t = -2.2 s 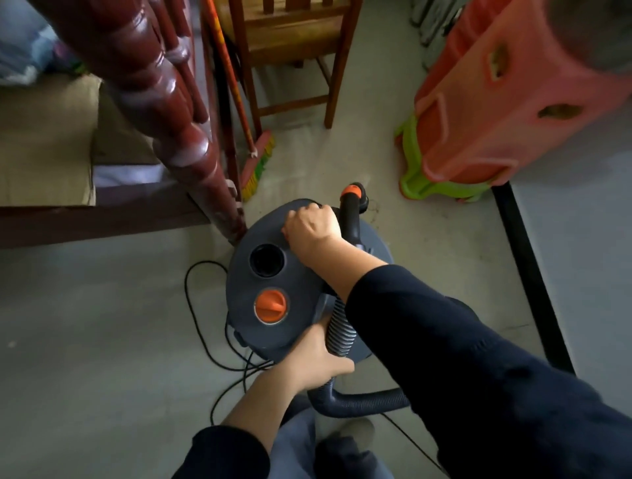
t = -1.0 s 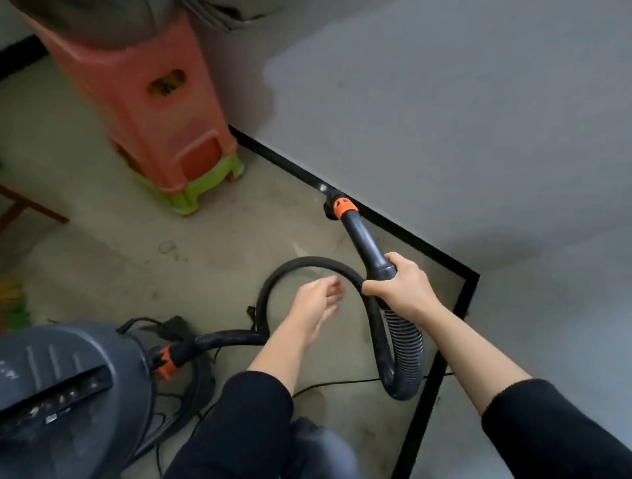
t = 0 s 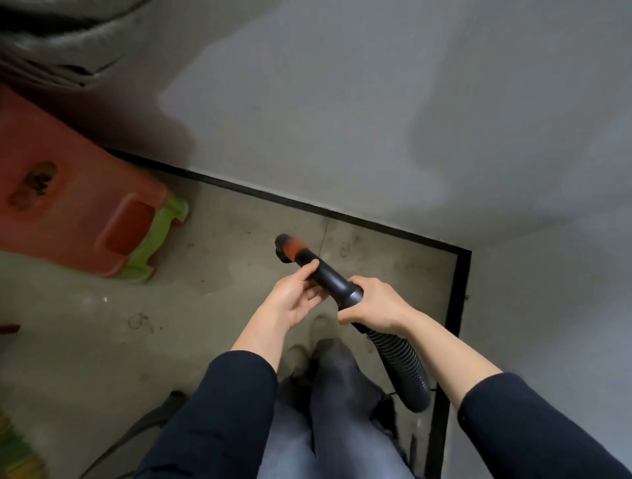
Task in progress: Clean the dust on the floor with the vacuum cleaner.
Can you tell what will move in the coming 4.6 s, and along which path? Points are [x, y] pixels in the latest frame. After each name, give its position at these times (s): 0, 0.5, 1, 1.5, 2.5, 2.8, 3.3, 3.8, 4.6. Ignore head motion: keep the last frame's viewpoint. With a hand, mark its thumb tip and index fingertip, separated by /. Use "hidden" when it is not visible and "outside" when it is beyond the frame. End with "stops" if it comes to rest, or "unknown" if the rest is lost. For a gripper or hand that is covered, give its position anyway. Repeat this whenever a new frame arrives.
black vacuum hose with orange-trimmed handle and brush nozzle: [346, 292] [329, 241] [283, 219] [266, 250] [278, 291] [268, 290] [261, 276] [236, 278] [251, 315]
left hand: [321, 265]/[321, 271] [306, 217]/[305, 225] [275, 188]/[276, 199] [273, 224]/[273, 231] [283, 265]/[283, 272] [276, 259]/[276, 265] [266, 246]/[265, 254] [245, 248]/[242, 255] [250, 277]/[254, 284]
right hand: [339, 319]/[342, 300] [318, 259]/[323, 246] [261, 232]/[274, 221] [247, 256]/[261, 248] [285, 343]/[292, 344] [258, 354]/[261, 352] [259, 376]/[268, 381] [214, 383]/[217, 384] [239, 323]/[249, 317]

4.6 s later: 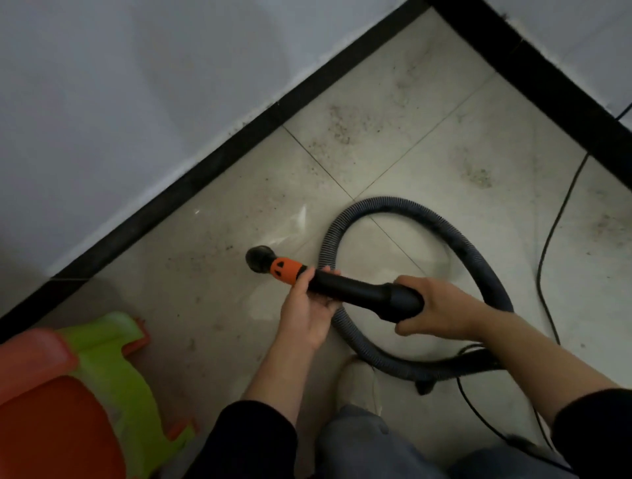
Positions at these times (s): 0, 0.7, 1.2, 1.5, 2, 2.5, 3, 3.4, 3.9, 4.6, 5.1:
black vacuum hose with orange-trimmed handle and brush nozzle: [390, 300] [343, 273] [339, 300] [328, 309] [300, 313] [293, 323] [261, 341] [259, 334] [290, 316] [327, 299] [343, 283]
left hand: [317, 268]/[332, 270] [317, 267]/[318, 263] [317, 302]/[320, 296] [307, 313]/[307, 311] [273, 321]/[281, 313] [265, 328]/[275, 323] [235, 348]/[248, 338] [233, 338]/[244, 330] [266, 315]/[271, 310] [307, 293]/[310, 289] [326, 271]/[328, 269]
right hand: [396, 330]/[394, 305] [357, 281]/[352, 280] [356, 302]/[352, 303] [345, 307]/[341, 308] [314, 310]/[313, 312] [308, 319]/[305, 321] [274, 338]/[274, 336] [272, 331]/[270, 327] [303, 315]/[300, 312] [340, 301]/[338, 296] [353, 287]/[353, 282]

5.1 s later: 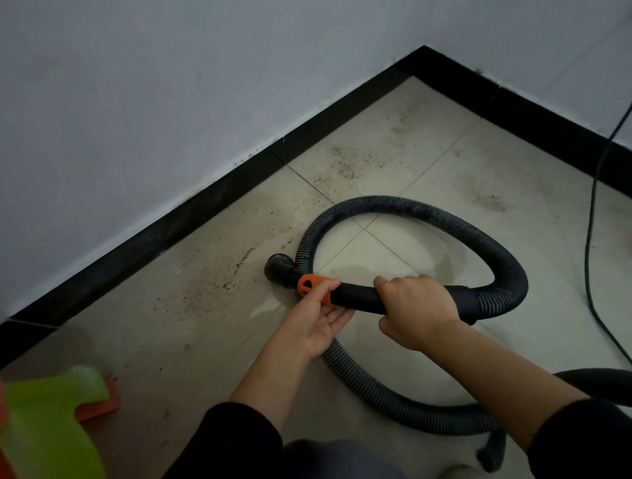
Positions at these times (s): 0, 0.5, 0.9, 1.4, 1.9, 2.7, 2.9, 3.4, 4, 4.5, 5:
black vacuum hose with orange-trimmed handle and brush nozzle: [367, 298] [377, 286] [431, 299] [449, 307] [465, 321] [425, 305] [445, 316] [473, 287] [593, 29] hidden hidden
left hand: [346, 285]/[347, 288] [358, 266]/[361, 276] [355, 263]/[354, 270] [362, 268]/[363, 275] [379, 276]/[378, 282] [343, 260]/[339, 265] [364, 263]/[357, 268] [383, 237]/[374, 245] outside unknown
right hand: [381, 302]/[381, 294] [403, 305]/[395, 283] [356, 377]/[360, 339] [451, 435]/[452, 419] [395, 433]/[422, 442] [391, 450]/[401, 433] outside [461, 403]/[495, 404] [567, 98]/[621, 62] unknown

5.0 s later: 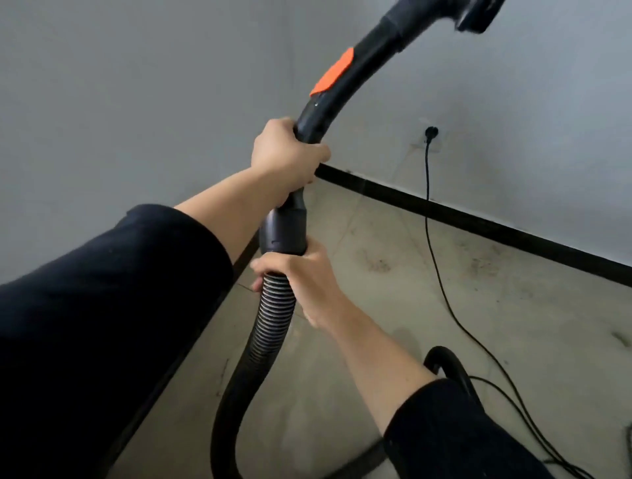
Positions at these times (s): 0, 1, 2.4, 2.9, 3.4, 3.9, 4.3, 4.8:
black vacuum hose with orange-trimmed handle and brush nozzle: [284, 225] [241, 425] [296, 403] [275, 388] [268, 400] [262, 416] [252, 428] [228, 446]
left hand: [323, 152]/[313, 144] [234, 348]/[225, 357] [283, 392]/[283, 387] [260, 382]/[262, 376] [251, 395]/[254, 389] [245, 411]/[245, 409] [227, 428]/[232, 428] [205, 446]/[210, 452]
right hand: [254, 267]/[262, 260] outside [305, 412]/[301, 401] [283, 396]/[280, 390] [280, 406]/[274, 401] [275, 419]/[268, 415] [266, 429]/[257, 425] [238, 447]/[233, 437]

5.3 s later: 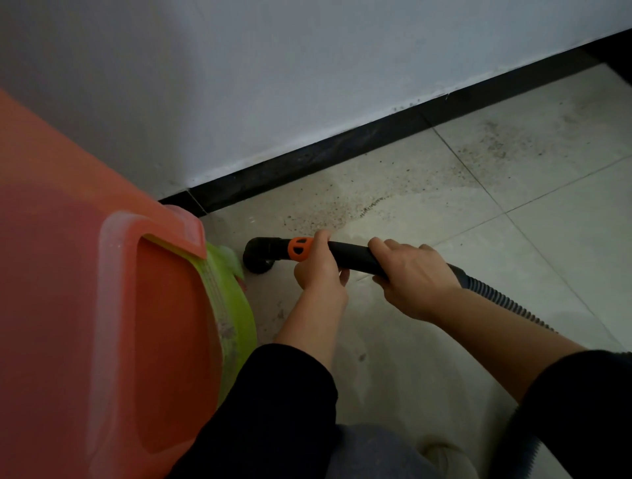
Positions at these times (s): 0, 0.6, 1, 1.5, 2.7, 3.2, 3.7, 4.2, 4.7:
black vacuum hose with orange-trimmed handle and brush nozzle: [357, 258] [347, 250] [327, 240] [312, 231] [334, 228] [369, 237] [381, 250] [411, 257] [447, 261]
left hand: [334, 234]/[330, 250] [323, 227]/[318, 243] [304, 216]/[302, 233] [287, 209]/[289, 222] [306, 199]/[308, 211] [343, 208]/[339, 220] [355, 224]/[344, 239] [383, 231]/[374, 245] [420, 232]/[411, 243]
right hand: [371, 267]/[369, 249] [362, 260]/[361, 244] [346, 250]/[341, 230] [335, 240]/[326, 219] [340, 239]/[342, 216] [376, 251]/[378, 235] [390, 265]/[393, 252] [419, 274]/[421, 260] [457, 278]/[456, 261]

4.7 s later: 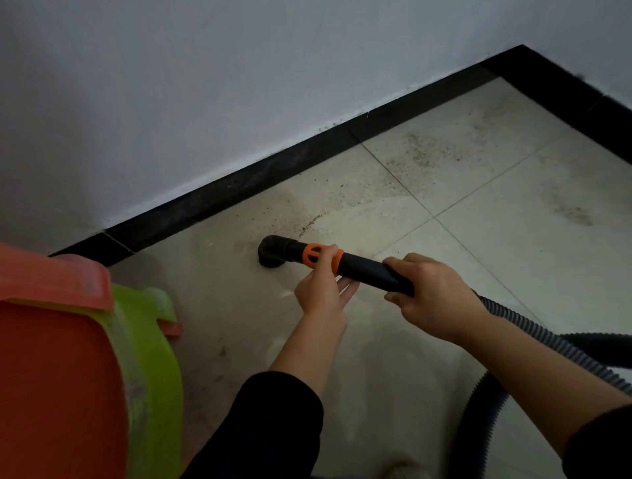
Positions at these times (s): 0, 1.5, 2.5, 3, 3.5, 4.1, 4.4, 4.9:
black vacuum hose with orange-trimmed handle and brush nozzle: [373, 274] [386, 251] [343, 257] [322, 259] [302, 247] [306, 239] [320, 238] [327, 245]
left hand: [344, 249]/[338, 261] [366, 226]/[353, 236] [316, 233]/[307, 247] [288, 234]/[285, 250] [271, 226]/[272, 241] [279, 216]/[280, 228] [294, 213]/[295, 224] [298, 222]/[299, 237]
right hand: [384, 290]/[382, 273] [392, 266]/[394, 252] [350, 273]/[350, 263] [326, 275]/[321, 255] [308, 261]/[301, 235] [312, 253]/[309, 230] [327, 253]/[326, 231] [337, 259]/[334, 242]

